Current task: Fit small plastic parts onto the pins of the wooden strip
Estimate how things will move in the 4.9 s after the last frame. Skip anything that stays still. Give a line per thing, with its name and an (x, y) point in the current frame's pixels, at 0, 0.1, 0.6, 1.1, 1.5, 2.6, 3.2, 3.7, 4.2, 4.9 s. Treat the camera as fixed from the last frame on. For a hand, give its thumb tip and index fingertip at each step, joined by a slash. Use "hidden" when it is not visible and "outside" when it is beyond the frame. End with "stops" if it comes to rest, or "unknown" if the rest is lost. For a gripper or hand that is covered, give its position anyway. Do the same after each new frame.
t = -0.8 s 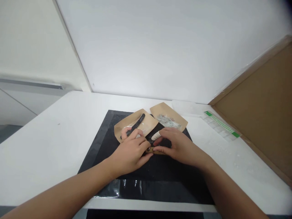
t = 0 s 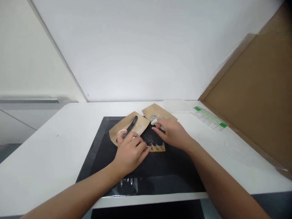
clear sheet of white adhesive tabs: hidden hidden hidden hidden hidden (241, 204) (179, 142) (149, 133) (149, 137) (149, 140)
left hand: (149, 145)/(145, 149) (149, 145)/(145, 149) (148, 146)/(148, 149) (148, 146)/(149, 148) (148, 146)/(149, 144) (144, 149)/(145, 153) (145, 141)/(155, 134) (136, 130)/(136, 135) (125, 126)/(132, 113) (139, 130)/(140, 126)
right hand: (154, 128)/(158, 130) (154, 128)/(158, 129) (153, 129)/(158, 130) (159, 119)/(159, 119) (182, 111)/(171, 106) (252, 215)/(244, 195) (201, 146)/(194, 151) (163, 135)/(156, 139) (161, 141)/(155, 143) (163, 142)/(156, 146)

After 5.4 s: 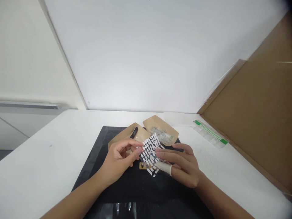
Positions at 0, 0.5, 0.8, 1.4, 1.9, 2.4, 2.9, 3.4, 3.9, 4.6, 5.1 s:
clear sheet of white adhesive tabs: (152, 157) (153, 157) (154, 159) (154, 160) (153, 162) (154, 162) (155, 160) (165, 141) (190, 134) hidden hidden
small white adhesive tab: hidden hidden hidden hidden hidden hidden (143, 148) (143, 150) (147, 156) (151, 164) (156, 167)
left hand: (142, 149)/(143, 146) (143, 152)/(141, 148) (143, 152)/(141, 149) (142, 153)/(142, 151) (143, 154)/(142, 151) (143, 154)/(144, 152) (141, 151)/(143, 151) (139, 151)/(142, 151) (145, 156)/(145, 158) (151, 164)/(149, 166) (155, 166)/(152, 168)
right hand: (168, 162)/(160, 165) (169, 164)/(158, 166) (171, 163)/(159, 164) (169, 168)/(158, 168) (168, 170)/(159, 168) (170, 169)/(159, 166) (170, 164)/(161, 167) (178, 144)/(175, 149) (186, 137)/(192, 135) (187, 135)/(194, 136) (162, 170)/(162, 165)

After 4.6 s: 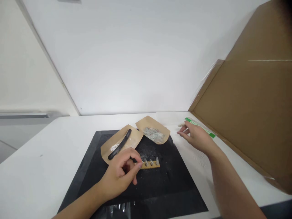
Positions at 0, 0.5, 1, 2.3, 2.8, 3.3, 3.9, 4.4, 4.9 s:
paper tray holding a black nail file: (121, 143) (121, 143) (121, 143) (121, 143) (121, 136) stops
left hand: (141, 163)/(140, 165) (145, 164)/(143, 167) (145, 162)/(144, 167) (132, 175)/(133, 165) (134, 168)/(136, 163) (139, 167)/(141, 162) (141, 165)/(142, 166) (140, 167)/(141, 158) (140, 169)/(139, 162)
right hand: (177, 133)/(183, 133) (150, 166)/(150, 162) (150, 168)/(149, 168) (152, 153)/(154, 152) (153, 152)/(153, 150) (146, 160)/(147, 158) (144, 162)/(146, 157) (144, 162)/(147, 156) (148, 157)/(149, 152)

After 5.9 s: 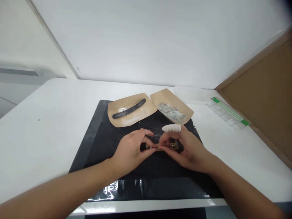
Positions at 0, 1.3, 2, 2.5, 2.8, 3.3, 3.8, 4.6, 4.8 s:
small white adhesive tab: (157, 147) (157, 147) (157, 147) (157, 147) (158, 147) (160, 147) (163, 146) (162, 150) (162, 152)
left hand: (155, 149)/(154, 137) (156, 149)/(153, 136) (155, 149)/(153, 137) (155, 149)/(156, 142) (157, 150)/(162, 150) (156, 148)/(163, 148) (158, 146)/(163, 145) (160, 153)/(163, 151) (160, 155)/(165, 153)
right hand: (163, 147)/(163, 144) (162, 148)/(161, 143) (163, 149)/(161, 142) (169, 142)/(171, 134) (183, 124)/(178, 133) (183, 126)/(179, 115) (167, 151)/(165, 129) (165, 149)/(167, 135) (166, 148)/(166, 144)

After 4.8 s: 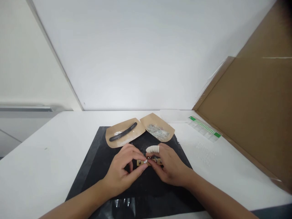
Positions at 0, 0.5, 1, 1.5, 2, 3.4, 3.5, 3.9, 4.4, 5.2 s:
small metal pin stand: (149, 158) (149, 163) (147, 159) (145, 155) (139, 155) (143, 161) stops
left hand: (145, 164)/(147, 161) (142, 160)/(145, 161) (142, 162)/(146, 162) (140, 158)/(143, 158) (134, 157)/(137, 157) (137, 163)/(142, 161) (137, 164)/(142, 161) (137, 162)/(142, 161) (137, 164)/(138, 170) (137, 163)/(140, 160)
right hand: (150, 160)/(149, 156) (148, 164)/(148, 162) (150, 158)/(147, 157) (146, 157)/(144, 154) (142, 153)/(143, 150) (145, 162)/(148, 170) (145, 162)/(148, 169) (144, 161)/(148, 169) (141, 163)/(145, 171) (143, 163)/(148, 171)

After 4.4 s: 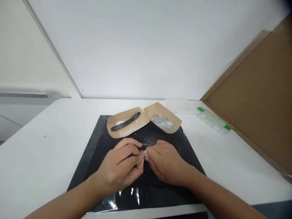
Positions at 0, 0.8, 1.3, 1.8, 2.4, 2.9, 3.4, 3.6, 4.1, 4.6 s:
small metal pin stand: (146, 155) (147, 155) (149, 163) (149, 164) (150, 163) (149, 166) (148, 164) (148, 163) (147, 161) (147, 160)
left hand: (142, 157)/(143, 164) (142, 156)/(146, 154) (141, 165)/(149, 165) (143, 169)/(148, 169) (142, 166)/(148, 161) (144, 167)/(150, 168) (146, 167)/(150, 167) (144, 164)/(151, 161) (144, 163)/(150, 159) (144, 157)/(149, 157)
right hand: (147, 156)/(151, 164) (149, 157)/(154, 164) (150, 163)/(157, 170) (150, 166)/(157, 171) (150, 162)/(156, 171) (150, 164)/(155, 176) (149, 164)/(153, 174) (149, 162)/(154, 173) (148, 162)/(151, 171) (147, 161)/(149, 171)

